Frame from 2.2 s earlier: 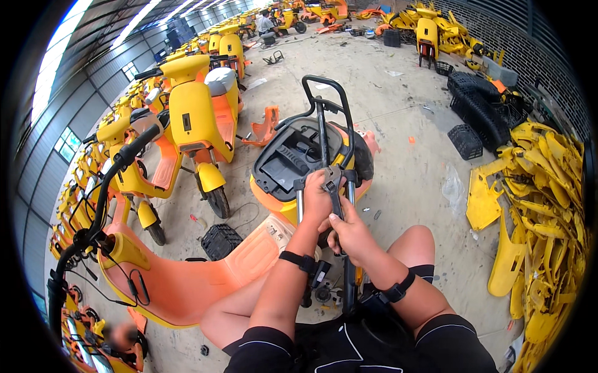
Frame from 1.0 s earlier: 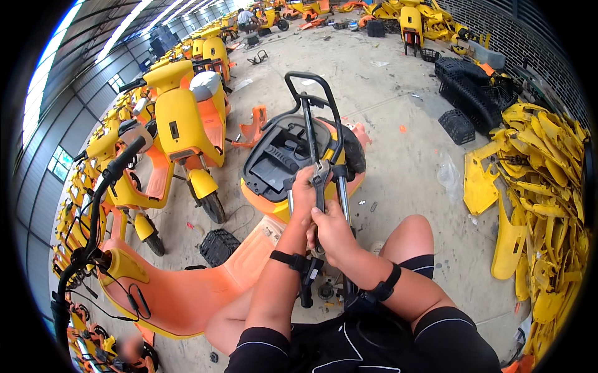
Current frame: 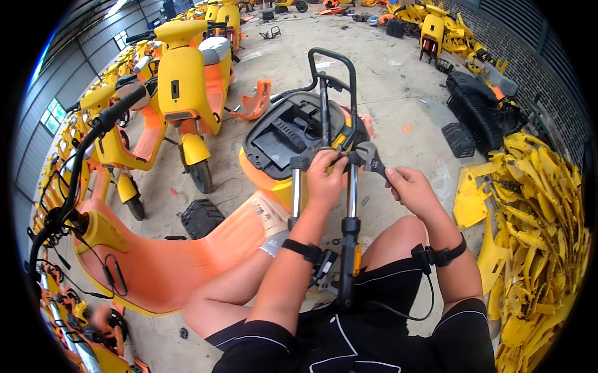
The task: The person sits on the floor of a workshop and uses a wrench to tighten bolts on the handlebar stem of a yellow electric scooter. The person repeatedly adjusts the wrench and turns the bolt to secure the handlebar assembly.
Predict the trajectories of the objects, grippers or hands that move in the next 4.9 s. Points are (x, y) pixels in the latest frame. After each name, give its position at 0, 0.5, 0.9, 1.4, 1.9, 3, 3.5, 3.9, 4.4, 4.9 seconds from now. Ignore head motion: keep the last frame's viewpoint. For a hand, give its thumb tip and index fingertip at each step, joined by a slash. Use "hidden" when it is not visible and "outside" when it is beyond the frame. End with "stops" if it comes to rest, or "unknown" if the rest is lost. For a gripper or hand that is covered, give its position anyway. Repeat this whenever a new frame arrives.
adjustable wrench: (381, 169) (371, 156) (368, 144) (356, 138) (360, 147) (359, 145) (356, 147) (359, 149) (357, 145) (361, 157)
left hand: (345, 161)/(342, 158) (345, 160)/(341, 157) (343, 161)/(341, 154) (342, 161)/(341, 154) (342, 161)/(342, 154) (356, 213)/(338, 200) (358, 212)/(352, 207) (358, 212)/(345, 202) (355, 211)/(343, 202) (355, 211)/(329, 196)
right hand: (387, 172)/(386, 187) (380, 155)/(387, 159) (373, 141)/(384, 142) (359, 129)/(361, 128) (366, 146)/(371, 140) (364, 150)/(375, 144) (364, 153)/(374, 146) (368, 154)/(374, 144) (366, 150)/(374, 140) (363, 164)/(378, 160)

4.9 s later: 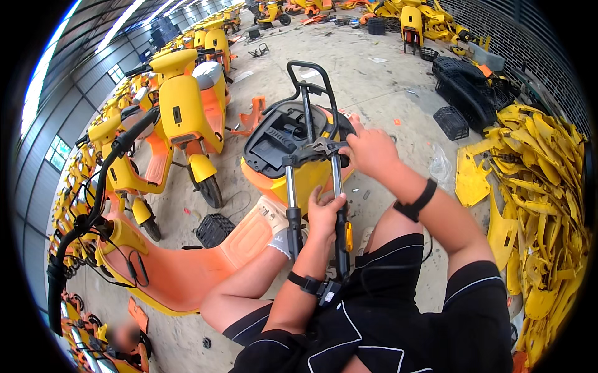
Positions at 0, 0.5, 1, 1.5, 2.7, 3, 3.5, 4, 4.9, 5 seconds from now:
adjustable wrench: (340, 146) (329, 168) (335, 167) (338, 162) (352, 147) (349, 140) (346, 136) (339, 134) (346, 147) (346, 148)
left hand: (343, 195)/(321, 187) (327, 189)/(322, 183) (303, 164)/(300, 161) (327, 155)/(317, 142) (327, 151)/(325, 147) (327, 152)/(324, 147) (327, 154)/(323, 150) (327, 154)/(325, 151) (329, 152)/(328, 146) (329, 152)/(329, 146)
right hand: (343, 152)/(356, 146) (328, 190)/(342, 171) (336, 182)/(345, 174) (344, 176)/(347, 163) (365, 154)/(363, 144) (363, 148)/(359, 138) (359, 139)/(353, 132) (354, 132)/(349, 125) (360, 151)/(365, 153) (359, 150)/(365, 154)

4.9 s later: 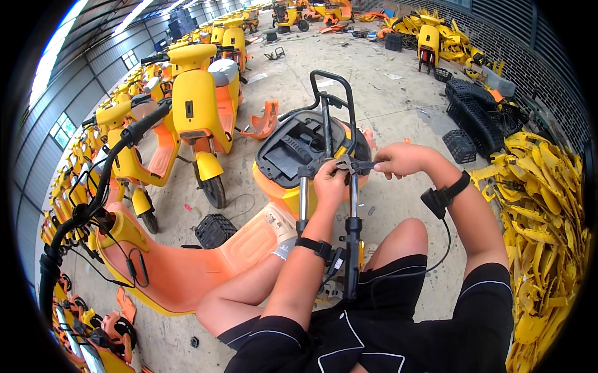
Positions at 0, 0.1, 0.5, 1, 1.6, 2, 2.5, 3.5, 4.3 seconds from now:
adjustable wrench: (364, 165) (365, 166) (362, 175) (348, 192) (337, 190) (341, 190) (345, 187) (358, 172) (365, 162)
right hand: (378, 170)/(382, 172) (377, 170)/(382, 173) (371, 182)/(371, 186) (349, 201)/(346, 202) (334, 203)/(333, 201) (338, 204)/(338, 201) (342, 202)/(341, 198) (363, 188)/(359, 182) (379, 161)/(381, 163)

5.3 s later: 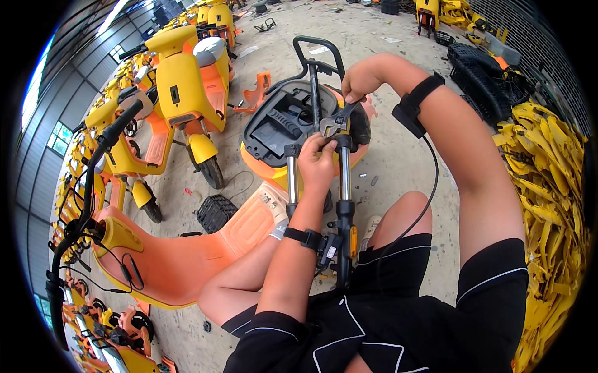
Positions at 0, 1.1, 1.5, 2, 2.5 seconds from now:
adjustable wrench: (344, 114) (348, 125) (353, 132) (350, 143) (348, 160)
right hand: (350, 102)/(351, 101) (360, 131)/(366, 116) (361, 141)/(367, 127) (357, 152)/(373, 143) (359, 177)/(355, 170)

